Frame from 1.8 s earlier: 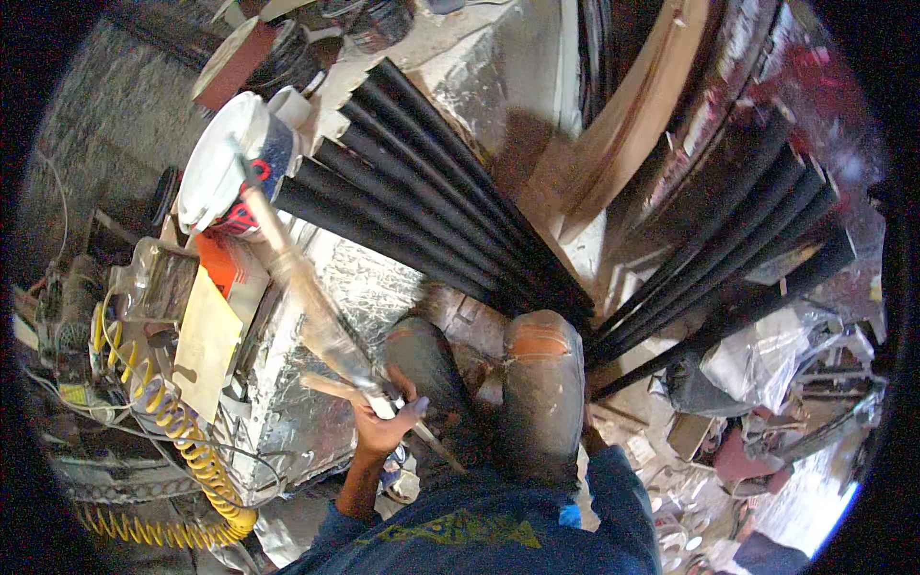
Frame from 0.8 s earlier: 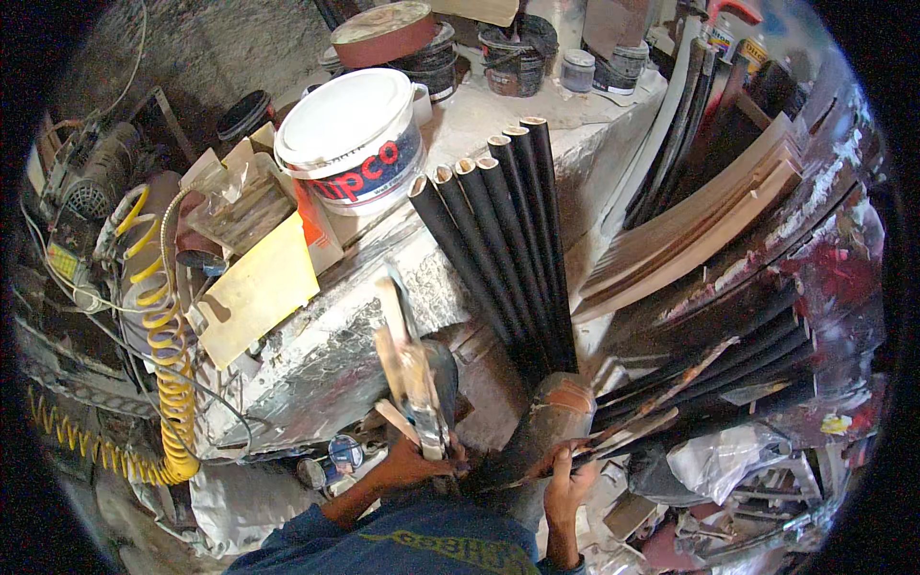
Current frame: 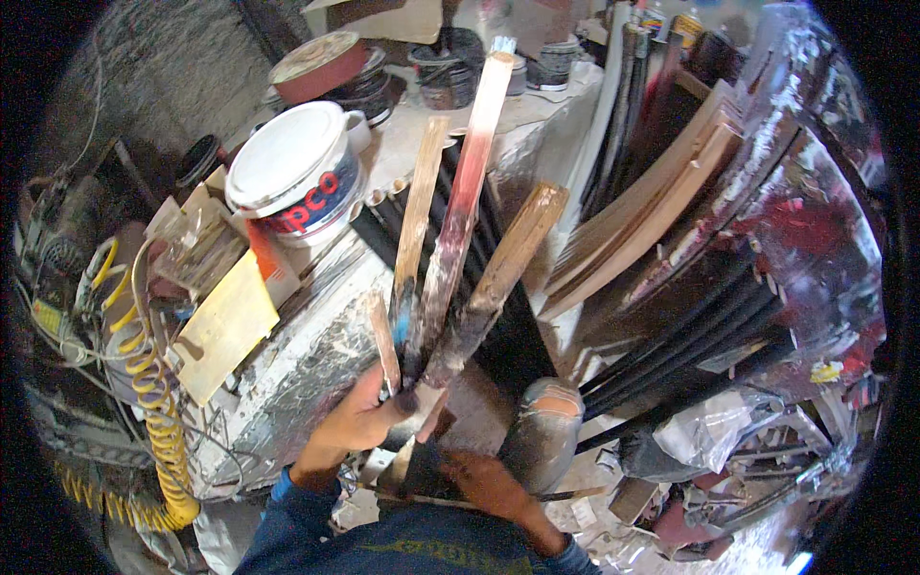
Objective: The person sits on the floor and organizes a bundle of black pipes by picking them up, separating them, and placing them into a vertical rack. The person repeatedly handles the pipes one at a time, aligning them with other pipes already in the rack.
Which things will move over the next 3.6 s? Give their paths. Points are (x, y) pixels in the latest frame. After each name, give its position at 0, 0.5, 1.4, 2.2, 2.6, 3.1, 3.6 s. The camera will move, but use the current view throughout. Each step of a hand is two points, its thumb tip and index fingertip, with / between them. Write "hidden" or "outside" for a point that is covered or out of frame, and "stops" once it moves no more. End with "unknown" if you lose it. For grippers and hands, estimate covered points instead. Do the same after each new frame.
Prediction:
long blade with tan wooden handle: (474, 316) (674, 392) hidden hidden hidden hidden hidden
long blade with red-stained handle: (454, 237) (521, 272) (430, 273) (566, 382) (520, 374) (520, 350) (542, 359)
long blade with black and pale blue tip: (502, 50) (542, 100) (403, 155) hidden hidden hidden hidden
wooden-handled blade with blue band: (410, 273) (488, 282) (412, 282) hidden hidden hidden hidden
left hand: (418, 403)/(436, 385) (516, 440)/(530, 419) (473, 387)/(469, 372) (517, 435)/(515, 399) (511, 427)/(509, 400) (513, 422)/(514, 394) (517, 425)/(519, 403)
right hand: (449, 478)/(444, 454) (624, 411)/(615, 390) unknown

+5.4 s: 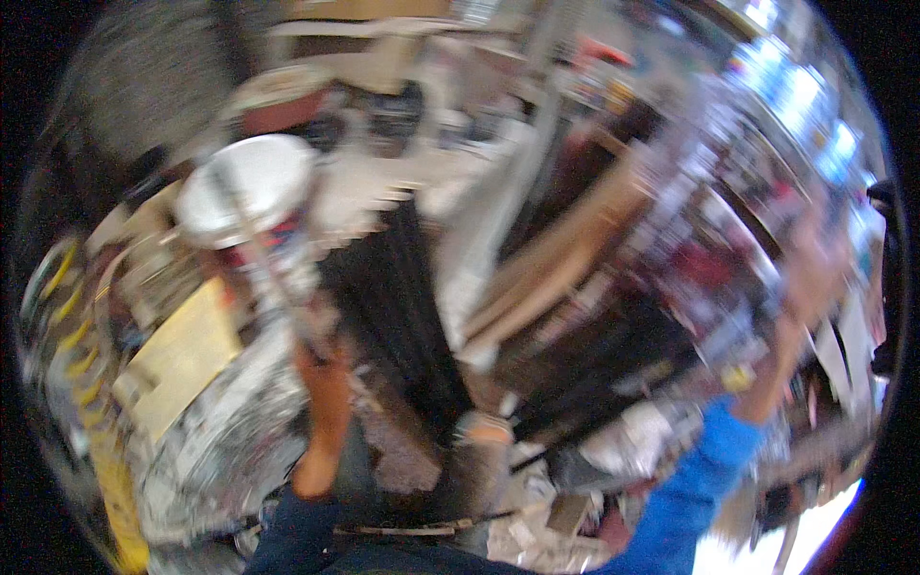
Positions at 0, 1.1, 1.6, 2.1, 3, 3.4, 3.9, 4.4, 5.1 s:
long blade with tan wooden handle: (831, 223) hidden hidden hidden (614, 176) (625, 149) (639, 126) (642, 172) (277, 140)
long blade with red-stained handle: (280, 287) (324, 361) (354, 372) (439, 339) (458, 250) (465, 230) (338, 164) (330, 148) (256, 325)
long blade with black and pale blue tip: (233, 201) (235, 211) (283, 187) (415, 168) (450, 116) (386, 79) (285, 34) (245, 91) (204, 175)
wooden-handled blade with blue band: hidden (299, 372) (320, 389) (419, 352) hidden hidden hidden hidden hidden
black oval pipe: hidden (442, 432) (480, 475) (503, 444) (501, 313) (495, 307) (493, 318) (488, 354) (344, 325)
left hand: (332, 332)/(318, 314) (450, 447)/(436, 404) (480, 495)/(476, 444) (504, 463)/(499, 419) (509, 328)/(488, 302) (492, 318)/(476, 285) (348, 117)/(346, 133) (362, 239)/(362, 219) (313, 386)/(296, 370)

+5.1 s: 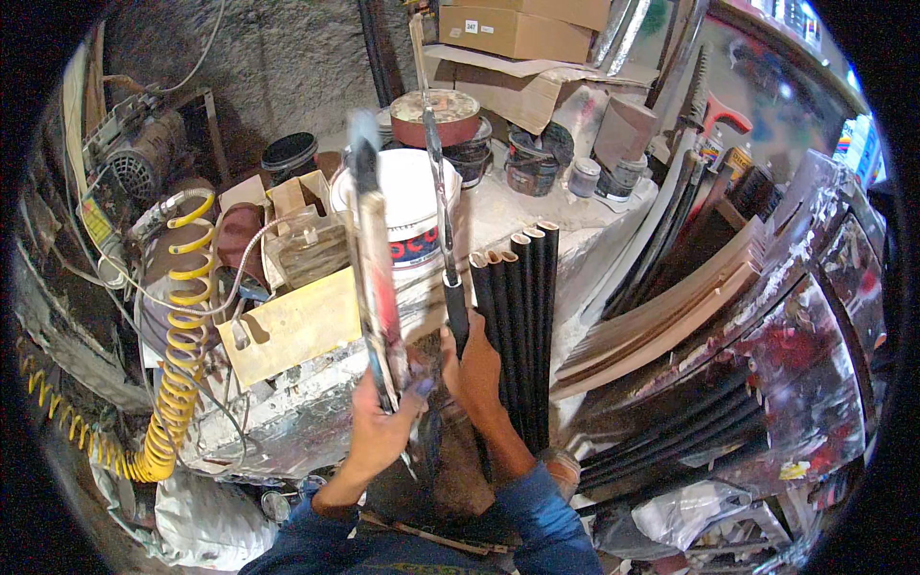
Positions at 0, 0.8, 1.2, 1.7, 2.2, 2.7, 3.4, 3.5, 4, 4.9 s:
long blade with tan wooden handle: (436, 158) (363, 170) stops
long blade with red-stained handle: (385, 316) (390, 321) (368, 331) (335, 344) (387, 406) (355, 410) (353, 395) (363, 395) (394, 393) (483, 402)
long blade with black and pale blue tip: (365, 172) (367, 196) (322, 196) (313, 272) (330, 311) (280, 320) (300, 282) (315, 281) (378, 301) (502, 324)
wooden-handled blade with blue band: hidden hidden hidden hidden hidden (337, 351) hidden hidden hidden (466, 380)
black oval pipe: (460, 338) (445, 359) stops
black oval pipe: (487, 309) (489, 323) (549, 388) (581, 467) (564, 466) (549, 465) (534, 356) (516, 348) (465, 342) (475, 347)
left hand: (423, 382)/(411, 365) (425, 385)/(419, 374) (420, 394)/(411, 380) (432, 416)/(418, 393) (482, 464)/(494, 457) (425, 461)/(440, 457) (411, 449)/(422, 436) (413, 449)/(424, 436) (420, 451)/(432, 435) (467, 464)/(470, 423)
right hand: (448, 331)/(468, 316) (479, 298)/(492, 266) (531, 369)/(560, 350) (546, 464)/(613, 468) (520, 472)/(569, 439) (516, 464)/(559, 449) (536, 337)/(548, 306) (514, 329)/(525, 295) (450, 316)/(474, 277) (459, 449)/(476, 420)

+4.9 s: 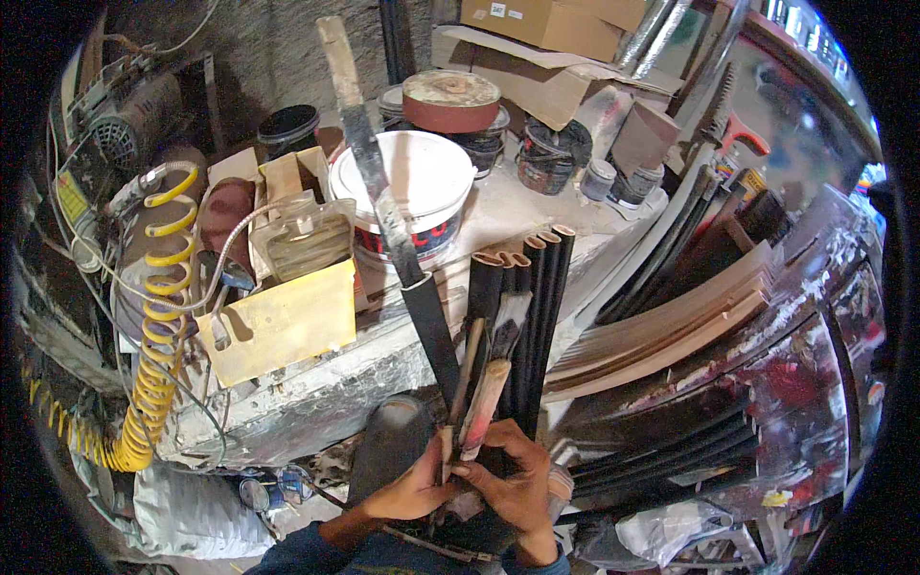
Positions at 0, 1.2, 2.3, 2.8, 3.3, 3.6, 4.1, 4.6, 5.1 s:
long blade with red-stained handle: (482, 414) (738, 270) (731, 137) (672, 69) (709, 156) (664, 290) (695, 319) (648, 291) (462, 204)
long blade with black and pale blue tip: (506, 331) (329, 343) (347, 380) (380, 363) (508, 280) (526, 276) (544, 270) (516, 271) (363, 365)
wooden-handled blade with blue band: (463, 388) (368, 385) (378, 407) (430, 380) (493, 344) hidden hidden hidden (390, 388)
black oval pipe: (482, 309) (482, 309) (482, 309) (482, 309) (533, 405) (549, 407) (550, 413) (542, 398) (471, 373)
left hand: (459, 475)/(465, 434) (427, 439)/(420, 431) (426, 458)/(429, 448) (440, 440)/(442, 428) (531, 402)/(531, 374) (546, 409)/(547, 385) (557, 416)/(559, 387) (533, 392)/(533, 371) (448, 441)/(449, 433)
right hand: (454, 465)/(474, 435) (686, 289)/(665, 278) (757, 86)/(751, 91) (668, 6)/(660, 20) (682, 142)/(680, 124) (810, 204)/(746, 165) (659, 328)/(666, 313) (594, 314)/(592, 306) (459, 270)/(457, 256)

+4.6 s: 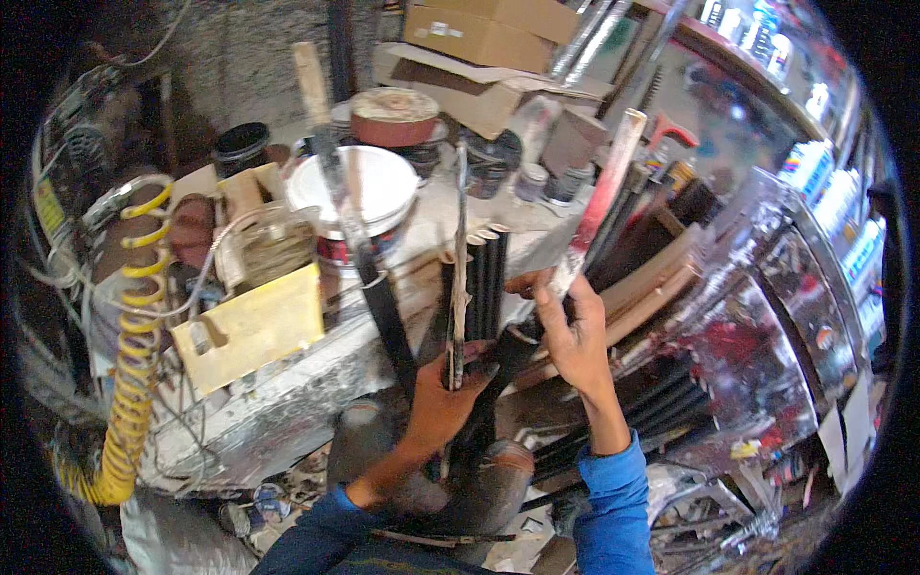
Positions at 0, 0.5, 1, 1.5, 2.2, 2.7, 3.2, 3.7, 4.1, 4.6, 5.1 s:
long blade with red-stained handle: (572, 262) (411, 207) (397, 184) stops
long blade with black and pale blue tip: (460, 266) (328, 365) (336, 344) (509, 377) (518, 260) (450, 247) (496, 223) (636, 322) (671, 447) (670, 475) (654, 432)
wooden-handled blade with blue band: hidden (356, 384) (369, 384) (442, 415) (354, 411) (359, 393) (394, 401) (483, 334) (531, 347) (525, 374) (502, 340)
black oval pipe: (496, 374) (428, 362) (427, 345) stops
black oval pipe: (484, 287) (484, 287) (484, 287) (484, 287) (484, 287) (484, 287) (500, 328) (557, 365) (557, 406) (546, 451) (563, 396)
left hand: (487, 372)/(484, 355) (416, 427)/(416, 420) (367, 424)/(417, 434) (453, 455)/(436, 438) (384, 416)/(395, 417) (393, 408)/(387, 419) (428, 412)/(425, 422) (512, 357)/(513, 339) (550, 408)/(553, 394) (528, 451)/(538, 435) (523, 392)/(522, 381)
right hand: (532, 291)/(529, 286) (410, 268)/(405, 257) (451, 265)/(427, 247) (443, 437)/(443, 419) (493, 346)/(507, 341) (474, 291)/(479, 260) (504, 262)/(507, 244) (567, 329)/(599, 324) (567, 429)/(607, 398) (544, 481)/(571, 448) (556, 414)/(577, 403)

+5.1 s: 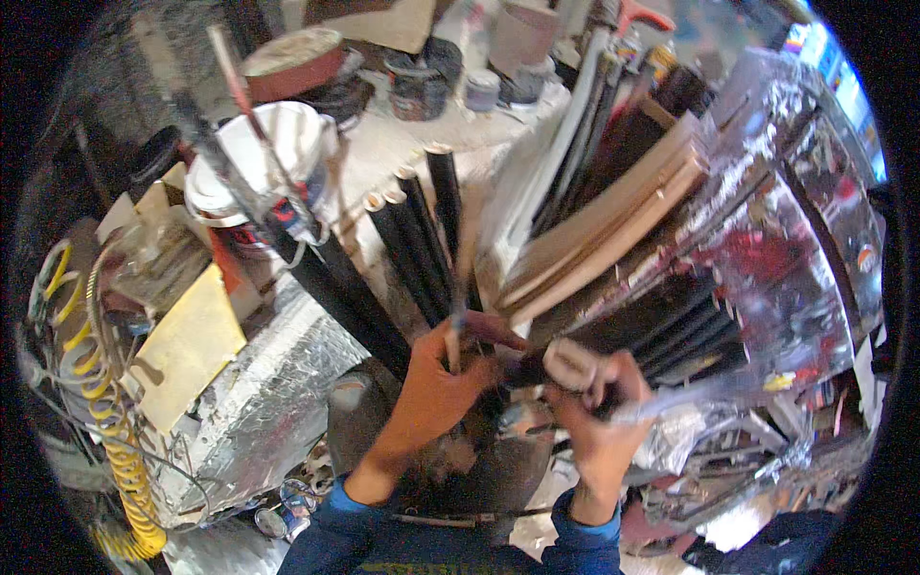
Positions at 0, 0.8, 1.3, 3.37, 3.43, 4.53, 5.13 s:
long blade with black and pale blue tip: (676, 398) (471, 143) (593, 189) (617, 303) (619, 305) (657, 313) (662, 424)
wooden-handled blade with blue band: (460, 295) (356, 354) (407, 317) (593, 202) (589, 209) hidden (542, 301)
black oval pipe: (543, 369) (459, 287) hidden hidden hidden hidden hidden
black oval pipe: (448, 216) (448, 216) (524, 301) (589, 312) (586, 316) (565, 317) (562, 390)
left hand: (498, 358)/(496, 343) (405, 375)/(406, 372) (462, 348)/(456, 322) (620, 277)/(605, 247) (611, 289)/(599, 256) (559, 317)/(535, 286) (578, 412)/(563, 349)
right hand: (544, 383)/(570, 366) (440, 188)/(455, 176) (549, 224)/(574, 198) (583, 323)/(574, 324) (599, 316)/(579, 313) (600, 346)/(602, 338) (625, 417)/(625, 405)

